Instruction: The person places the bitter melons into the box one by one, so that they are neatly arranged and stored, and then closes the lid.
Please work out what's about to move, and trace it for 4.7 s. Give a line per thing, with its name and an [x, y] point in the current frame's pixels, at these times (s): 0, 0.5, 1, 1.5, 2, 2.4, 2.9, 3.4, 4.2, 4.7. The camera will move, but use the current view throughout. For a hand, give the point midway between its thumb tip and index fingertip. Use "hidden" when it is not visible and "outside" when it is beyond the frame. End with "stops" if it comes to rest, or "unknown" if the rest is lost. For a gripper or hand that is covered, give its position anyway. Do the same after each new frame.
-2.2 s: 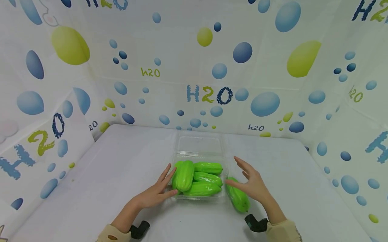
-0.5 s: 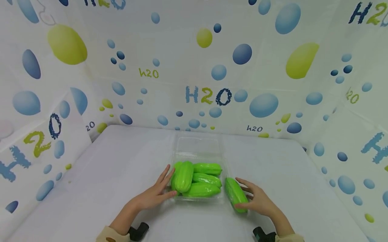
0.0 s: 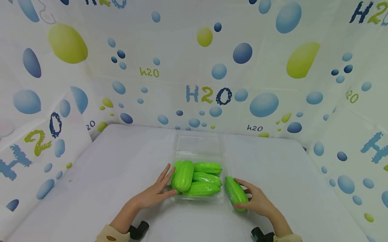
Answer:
green bitter melon: [236, 194] [240, 187] [243, 180] [240, 176] [232, 173] [223, 173] [218, 173] [216, 174] [212, 171] [209, 169]
right hand: [229, 191] [232, 186] [235, 179] [232, 176] [224, 173] [216, 173] [211, 173] [210, 173] [209, 171] [208, 168]

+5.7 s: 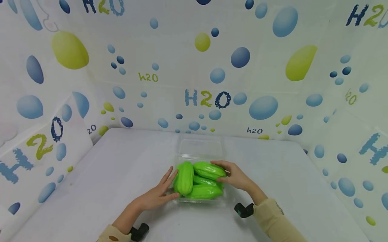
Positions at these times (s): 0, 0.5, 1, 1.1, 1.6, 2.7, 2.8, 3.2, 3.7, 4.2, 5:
clear plastic box's hinged lid: [201, 147] [201, 147] [201, 147] [201, 147] [201, 147] [201, 145] [201, 143] [202, 136] [202, 153] [201, 176] [200, 177]
left hand: [173, 180] [171, 177] [165, 162] [165, 159] [171, 145] [172, 147] [171, 146] [169, 148] [166, 157] [167, 167] [162, 184]
right hand: [208, 170] [210, 169] [217, 159] [218, 157] [221, 151] [223, 150] [223, 149] [225, 151] [230, 161] [226, 176] [229, 188]

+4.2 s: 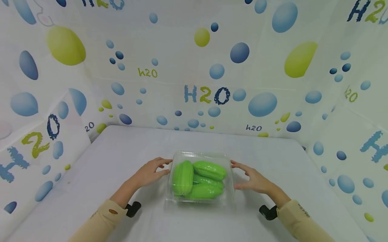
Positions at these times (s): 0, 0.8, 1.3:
left hand: [167, 165] [162, 183] unknown
right hand: [227, 174] [230, 186] unknown

